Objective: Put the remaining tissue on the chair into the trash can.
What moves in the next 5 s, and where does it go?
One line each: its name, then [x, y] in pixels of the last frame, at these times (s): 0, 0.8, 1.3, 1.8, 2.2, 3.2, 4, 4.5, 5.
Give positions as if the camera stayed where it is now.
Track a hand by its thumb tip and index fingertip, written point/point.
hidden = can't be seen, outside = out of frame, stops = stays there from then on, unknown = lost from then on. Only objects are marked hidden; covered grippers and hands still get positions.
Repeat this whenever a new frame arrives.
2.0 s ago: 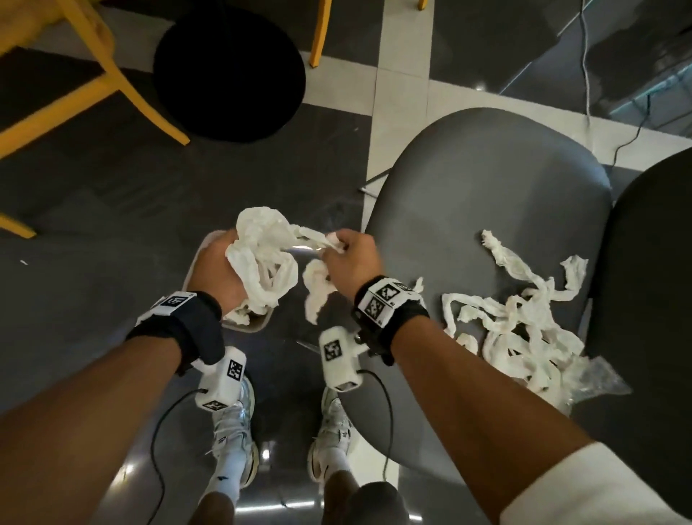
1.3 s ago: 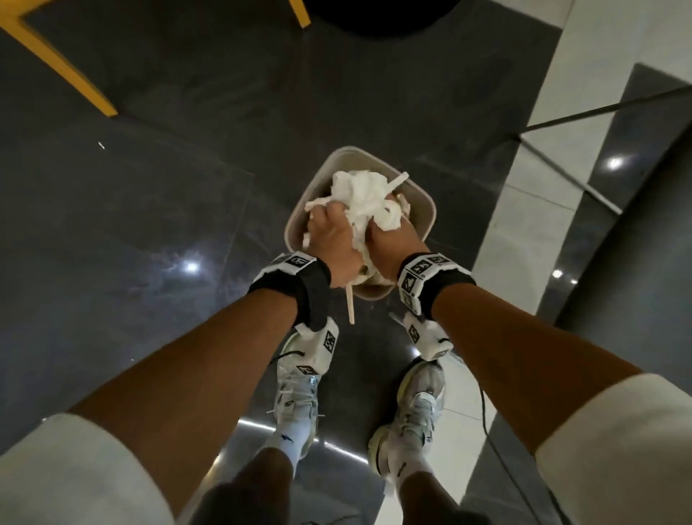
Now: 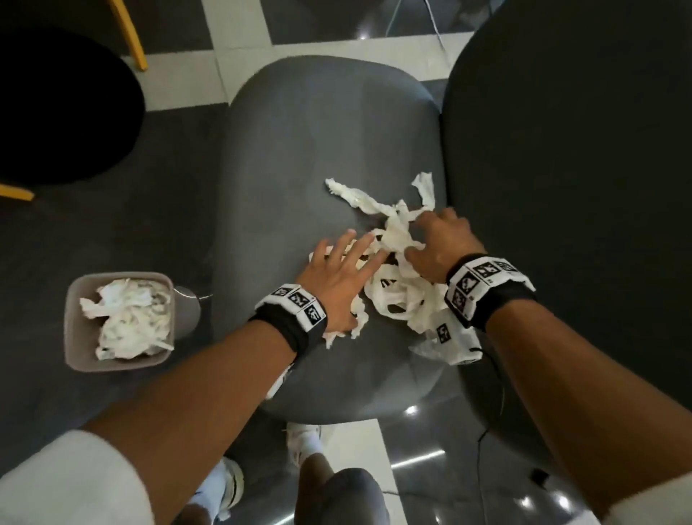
bunch of tissue strips with striped paper and clear wrapper: [398, 265] [391, 223] [370, 227] [351, 277] [258, 259] [121, 305] [99, 315] [109, 315] [116, 307]
left hand: [354, 324]/[382, 249] [380, 222]/[373, 171] [375, 284]/[353, 221] [325, 320]/[330, 280] [253, 283]/[262, 265] [122, 333]/[126, 336] [96, 327]/[94, 323] [107, 329]/[100, 327] [122, 339]/[124, 330]
right hand: [408, 250]/[416, 226] [386, 269]/[406, 210] [379, 253]/[397, 201] [353, 294]/[371, 254] [249, 284]/[285, 237] [140, 327]/[163, 298] [112, 280]/[123, 269] [120, 320]/[115, 310] [129, 338]/[136, 323]

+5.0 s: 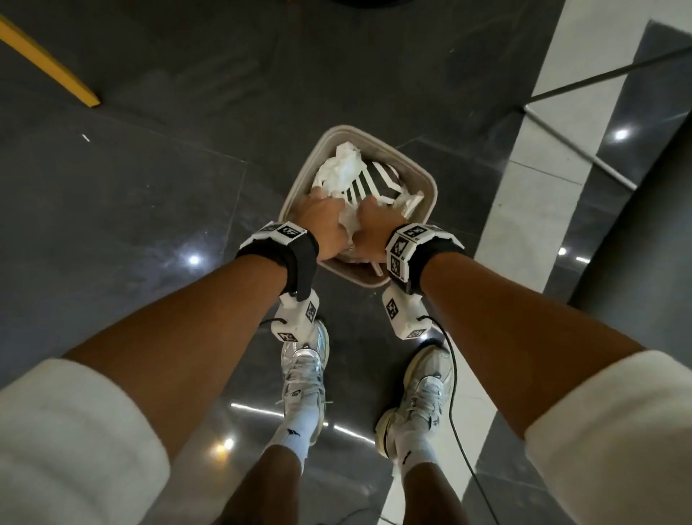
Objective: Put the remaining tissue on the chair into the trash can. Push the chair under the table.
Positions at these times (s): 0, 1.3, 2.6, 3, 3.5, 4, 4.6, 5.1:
bunch of tissue strips with striped paper and clear wrapper: [357, 186] [381, 217] stops
left hand: [340, 229]/[339, 217] outside outside outside unknown
right hand: [354, 235]/[362, 219] outside outside outside unknown

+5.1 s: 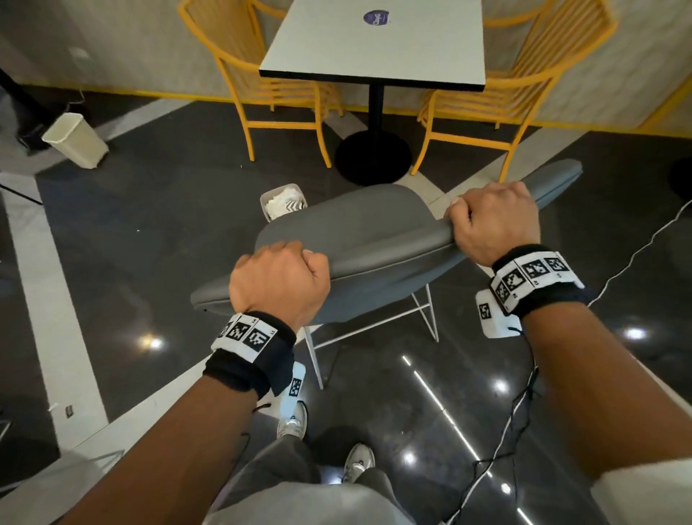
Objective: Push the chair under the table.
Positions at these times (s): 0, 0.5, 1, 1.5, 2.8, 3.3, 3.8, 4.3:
gray padded chair: [373, 254] [363, 266] [334, 280] [324, 274] [347, 184] [347, 159] [349, 145] [347, 138]
left hand: [303, 254]/[296, 276] [270, 269]/[261, 289] [187, 269]/[183, 282] [166, 246]/[164, 259] [248, 99]/[244, 117] [254, 62]/[250, 79] [261, 40]/[254, 57] [262, 31]/[257, 50]
right hand: [460, 199]/[466, 223] [444, 230]/[455, 261] [363, 274]/[373, 311] [323, 262]/[347, 299] [369, 102]/[384, 129] [365, 65]/[379, 89] [367, 44]/[380, 65] [368, 35]/[379, 58]

